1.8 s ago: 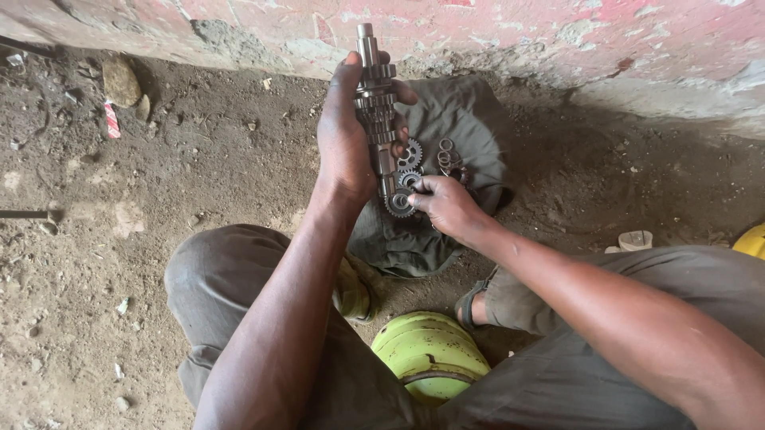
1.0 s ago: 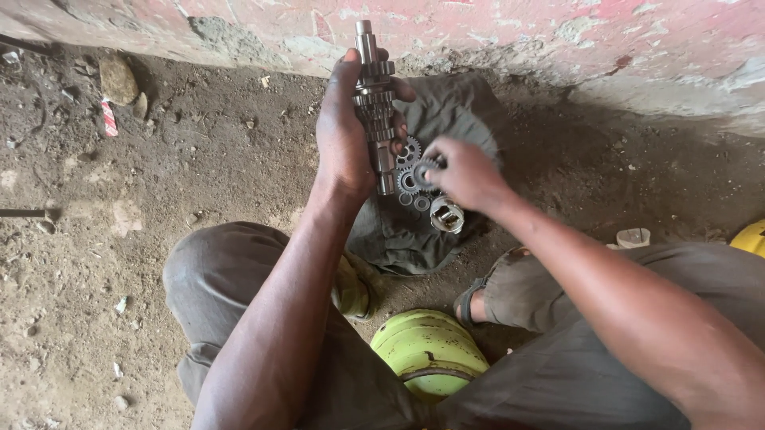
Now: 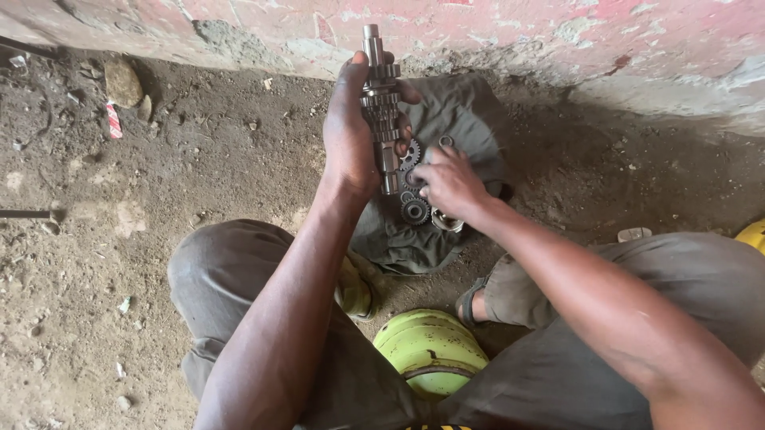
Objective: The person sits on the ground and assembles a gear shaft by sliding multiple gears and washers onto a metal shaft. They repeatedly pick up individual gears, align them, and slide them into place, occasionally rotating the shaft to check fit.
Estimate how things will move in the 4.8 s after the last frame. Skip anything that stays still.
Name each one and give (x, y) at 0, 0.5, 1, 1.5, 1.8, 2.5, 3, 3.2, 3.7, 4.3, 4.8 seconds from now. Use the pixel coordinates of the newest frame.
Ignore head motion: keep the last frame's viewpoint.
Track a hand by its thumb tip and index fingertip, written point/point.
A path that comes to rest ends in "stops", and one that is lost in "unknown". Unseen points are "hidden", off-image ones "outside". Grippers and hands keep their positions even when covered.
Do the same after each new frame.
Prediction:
metal gear shaft: (381, 110) (372, 102) (381, 107) (422, 136) (408, 119) (370, 103) (382, 107) (382, 105) (379, 101) (409, 120) (413, 124)
small silver gear: (412, 177) (428, 155) (430, 135) (491, 68) (463, 92) (425, 168) (391, 183) stops
large dark gear with holes: (464, 175) (464, 175) (464, 175) (464, 175) (464, 175) (466, 177) (466, 177) (466, 178) (461, 172) (508, 108) (505, 114)
left hand: (352, 61)/(393, 61) (343, 54)/(383, 55) (348, 56)/(396, 56) (404, 82)/(458, 77) (379, 73)/(435, 71) (328, 63)/(385, 46) (344, 70)/(399, 54) (342, 64)/(399, 49) (338, 60)/(396, 48) (385, 75)/(426, 67) (395, 78)/(438, 75)
right hand: (423, 191)/(415, 179) (436, 150)/(435, 143) (436, 125)/(431, 133) (507, 50)/(494, 77) (472, 91)/(467, 104) (427, 171)/(428, 159) (439, 158)/(438, 159) (466, 193)/(486, 193) (472, 164)/(490, 168) (494, 115)/(476, 121) (492, 94)/(466, 93)

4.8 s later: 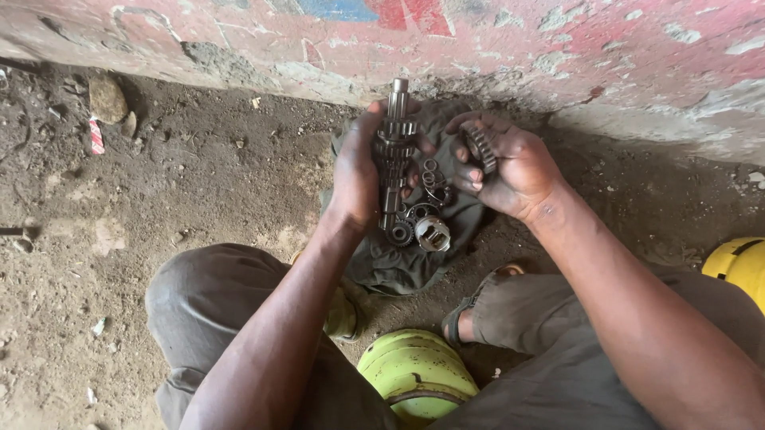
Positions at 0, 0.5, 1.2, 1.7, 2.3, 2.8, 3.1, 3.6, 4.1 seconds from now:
metal gear shaft: (393, 154) (341, 130) (354, 134) (360, 134) (377, 145) (399, 160) (402, 161) (392, 154) (378, 145)
medium solid steel gear: (399, 233) (399, 233) (399, 233) (412, 201) (437, 141) (457, 115) (451, 119) (440, 130) (426, 126)
large dark gear with holes: (480, 149) (467, 181) (461, 202) (457, 216) stops
left hand: (375, 111)/(417, 107) (308, 86)/(355, 80) (322, 92)/(369, 83) (330, 94)/(375, 88) (350, 102)/(399, 94) (382, 113)/(427, 117) (430, 140)/(419, 113) (429, 142)/(408, 115) (416, 135)/(383, 101)
right hand: (470, 127)/(446, 124) (467, 187)/(463, 178) (419, 215)/(419, 211) (417, 227)/(402, 231) (425, 145)/(431, 117) (475, 120)/(480, 95) (465, 126)/(470, 97) (458, 145)/(438, 110) (450, 117)/(423, 119)

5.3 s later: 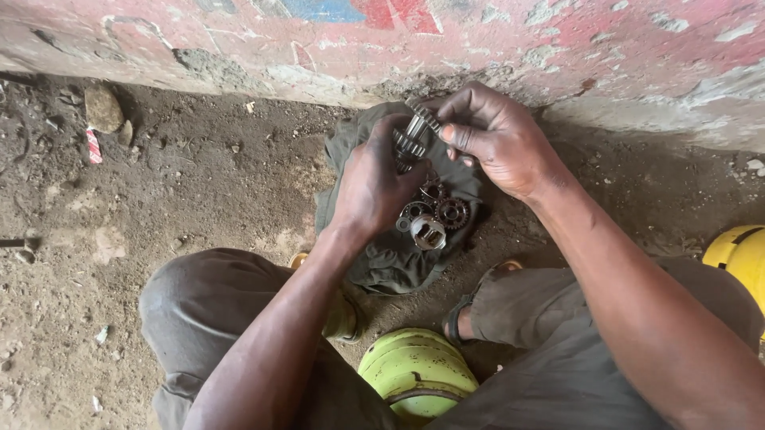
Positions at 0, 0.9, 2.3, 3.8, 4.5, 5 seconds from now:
metal gear shaft: (403, 155) (407, 159) (397, 151) (402, 154) (397, 155) (358, 153)
medium solid steel gear: (424, 116) (414, 149) (403, 133) (406, 129) (400, 132) hidden
left hand: (431, 166)/(413, 120) (410, 184)/(397, 126) (434, 156)/(408, 82) (435, 155)/(405, 95) (432, 153)/(409, 101) (341, 111)/(371, 120)
right hand: (443, 132)/(439, 122) (413, 166)/(397, 122) (440, 177)/(458, 164) (474, 107)/(454, 107) (514, 82)/(461, 103) (455, 151)/(450, 131)

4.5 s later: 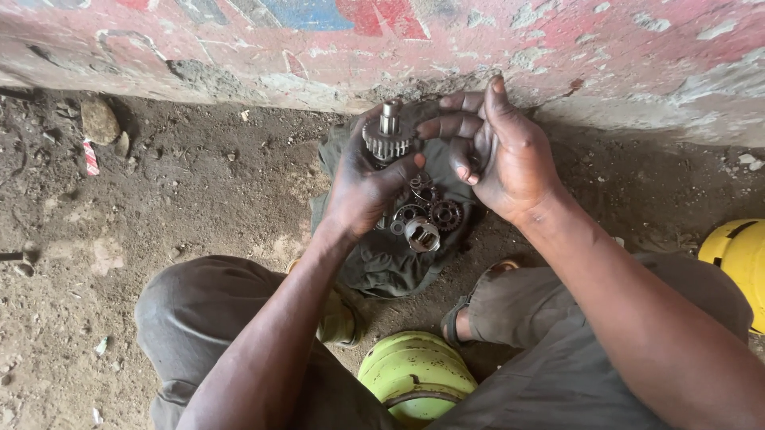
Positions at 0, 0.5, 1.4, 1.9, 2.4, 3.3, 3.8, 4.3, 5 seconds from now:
metal gear shaft: (385, 161) (347, 160) (229, 109) (329, 140) (339, 153) (332, 150) (333, 151) (325, 152) (316, 148)
large dark gear with holes: (445, 215) (445, 215) (445, 215) (445, 215) (439, 209) (437, 176) (385, 227) stops
left hand: (418, 158)/(396, 108) (328, 119)/(359, 127) (207, 66)/(222, 82) (307, 92)/(326, 102) (328, 111)/(335, 117) (321, 109)/(328, 115) (320, 109)/(331, 117) (308, 109)/(320, 115) (295, 102)/(307, 112)
right hand: (494, 87)/(444, 109) (441, 155)/(435, 136) unknown

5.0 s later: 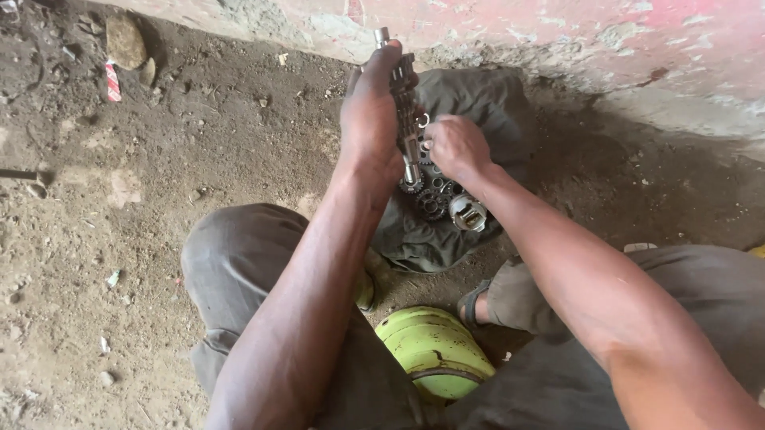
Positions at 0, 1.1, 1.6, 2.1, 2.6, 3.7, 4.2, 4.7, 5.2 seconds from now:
metal gear shaft: (403, 107) (384, 100) (386, 105) (384, 102) (372, 106) (397, 105) (409, 109) (439, 127) (454, 166)
small silver gear: (412, 182) (412, 182) (412, 182) hidden hidden hidden (432, 166) (539, 125) (549, 111)
left hand: (394, 50)/(400, 63) (378, 40)/(389, 56) (379, 42)/(388, 58) (379, 35)/(393, 59) (382, 40)/(388, 57) (388, 39)/(400, 56) (401, 44)/(409, 59) (426, 78)/(424, 87) (441, 128)/(438, 140)
right hand: (441, 141)/(428, 140) (429, 124)/(433, 140) (435, 140)/(431, 141) (407, 178)/(431, 193) (415, 180)/(430, 194) (414, 182)/(410, 186) (433, 179)/(431, 166) (528, 132)/(528, 116) (536, 117)/(539, 94)

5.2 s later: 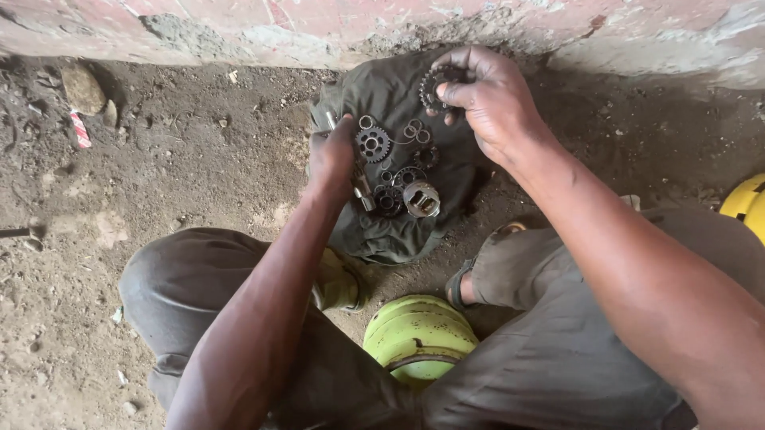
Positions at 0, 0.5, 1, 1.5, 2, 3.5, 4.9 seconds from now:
metal gear shaft: (351, 164) (354, 178) (347, 184) (348, 176) stops
small silver gear: (442, 90) (436, 117) (439, 144) (441, 155) hidden (450, 167) hidden
left hand: (354, 124)/(351, 137) (370, 151)/(331, 147) (350, 141)/(348, 133) (377, 172)/(386, 172) (398, 154)/(401, 148) (410, 194)/(427, 189) (333, 130)/(328, 129)
right hand: (440, 96)/(434, 74) (435, 120)/(425, 102) (446, 156)/(441, 136) (452, 163)/(447, 153) (395, 154)/(404, 146) (430, 111)/(426, 111) (430, 160)/(425, 160)

